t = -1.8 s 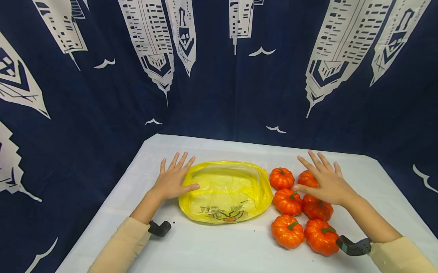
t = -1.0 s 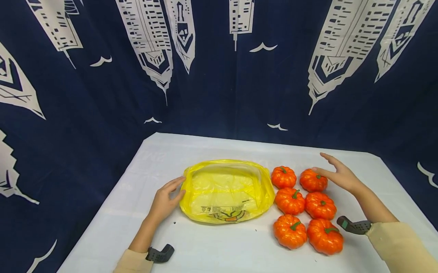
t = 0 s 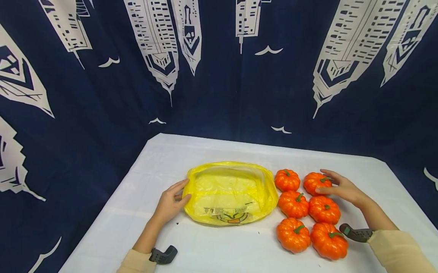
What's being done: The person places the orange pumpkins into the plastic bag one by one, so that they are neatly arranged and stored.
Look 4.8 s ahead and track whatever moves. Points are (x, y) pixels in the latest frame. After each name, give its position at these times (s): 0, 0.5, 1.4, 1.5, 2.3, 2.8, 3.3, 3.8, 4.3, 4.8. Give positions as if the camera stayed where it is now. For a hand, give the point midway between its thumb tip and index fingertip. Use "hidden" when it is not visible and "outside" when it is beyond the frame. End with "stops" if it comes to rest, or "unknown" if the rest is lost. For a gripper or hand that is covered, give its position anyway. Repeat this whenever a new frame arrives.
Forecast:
orange pumpkin: (318, 184) (317, 184) (318, 176) (316, 175) (301, 168) (288, 167) (273, 167) (259, 170) (244, 174) (231, 176)
right hand: (323, 179) (322, 181) (323, 173) (322, 171) (307, 165) (293, 163) (278, 164) (264, 167) (249, 171) (235, 174)

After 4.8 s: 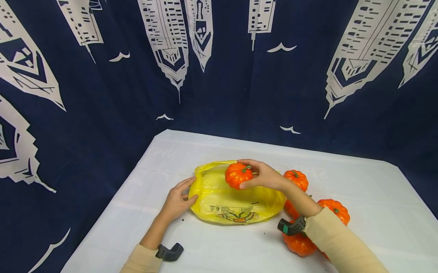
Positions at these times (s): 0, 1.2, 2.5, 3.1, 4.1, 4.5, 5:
orange pumpkin: (239, 175) (219, 178) (213, 176) stops
right hand: (243, 173) (222, 176) (218, 173) (222, 173) (265, 178) (293, 186) (322, 193)

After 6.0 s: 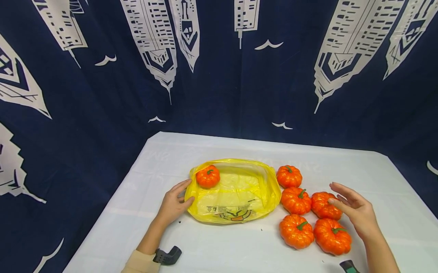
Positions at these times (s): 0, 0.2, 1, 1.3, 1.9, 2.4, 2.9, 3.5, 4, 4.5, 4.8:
orange pumpkin: (326, 206) (326, 206) (327, 205) (327, 205) (330, 202) (330, 196) (322, 190) (306, 185) (291, 183) (273, 181) (265, 178)
right hand: (335, 190) (334, 191) (332, 197) (331, 197) (337, 194) (337, 189) (328, 184) (312, 179) (297, 177) (279, 174) (270, 171)

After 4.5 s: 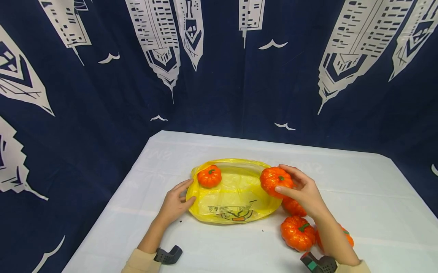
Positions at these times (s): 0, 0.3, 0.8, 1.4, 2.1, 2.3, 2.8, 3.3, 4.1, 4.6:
orange pumpkin: (276, 182) (268, 179) (255, 178) (242, 178) (236, 175) (235, 173) (233, 171) stops
right hand: (282, 175) (272, 172) (259, 171) (246, 171) (240, 169) (240, 167) (237, 166) (236, 166) (239, 167) (243, 168)

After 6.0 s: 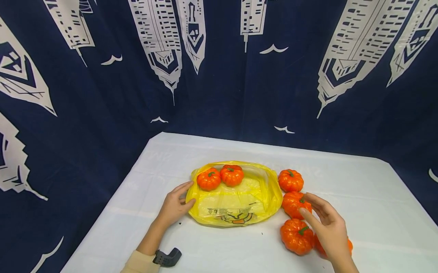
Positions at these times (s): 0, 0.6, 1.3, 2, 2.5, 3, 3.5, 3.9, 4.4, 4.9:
orange pumpkin: (330, 246) (330, 246) (330, 246) (334, 242) (334, 240) (335, 233) (323, 218) (313, 209) (297, 199) (276, 192)
right hand: (308, 200) (346, 212) (348, 228) (336, 234) (338, 232) (339, 225) (328, 210) (318, 201) (303, 193) (282, 185)

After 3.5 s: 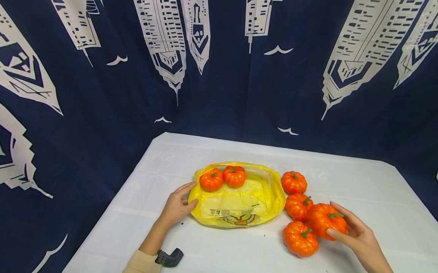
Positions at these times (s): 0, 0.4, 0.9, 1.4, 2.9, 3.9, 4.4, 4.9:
orange pumpkin: (326, 221) (316, 211) (301, 202) (279, 194) (257, 179) stops
right hand: (332, 213) (322, 204) (306, 195) (285, 187) (264, 174) stops

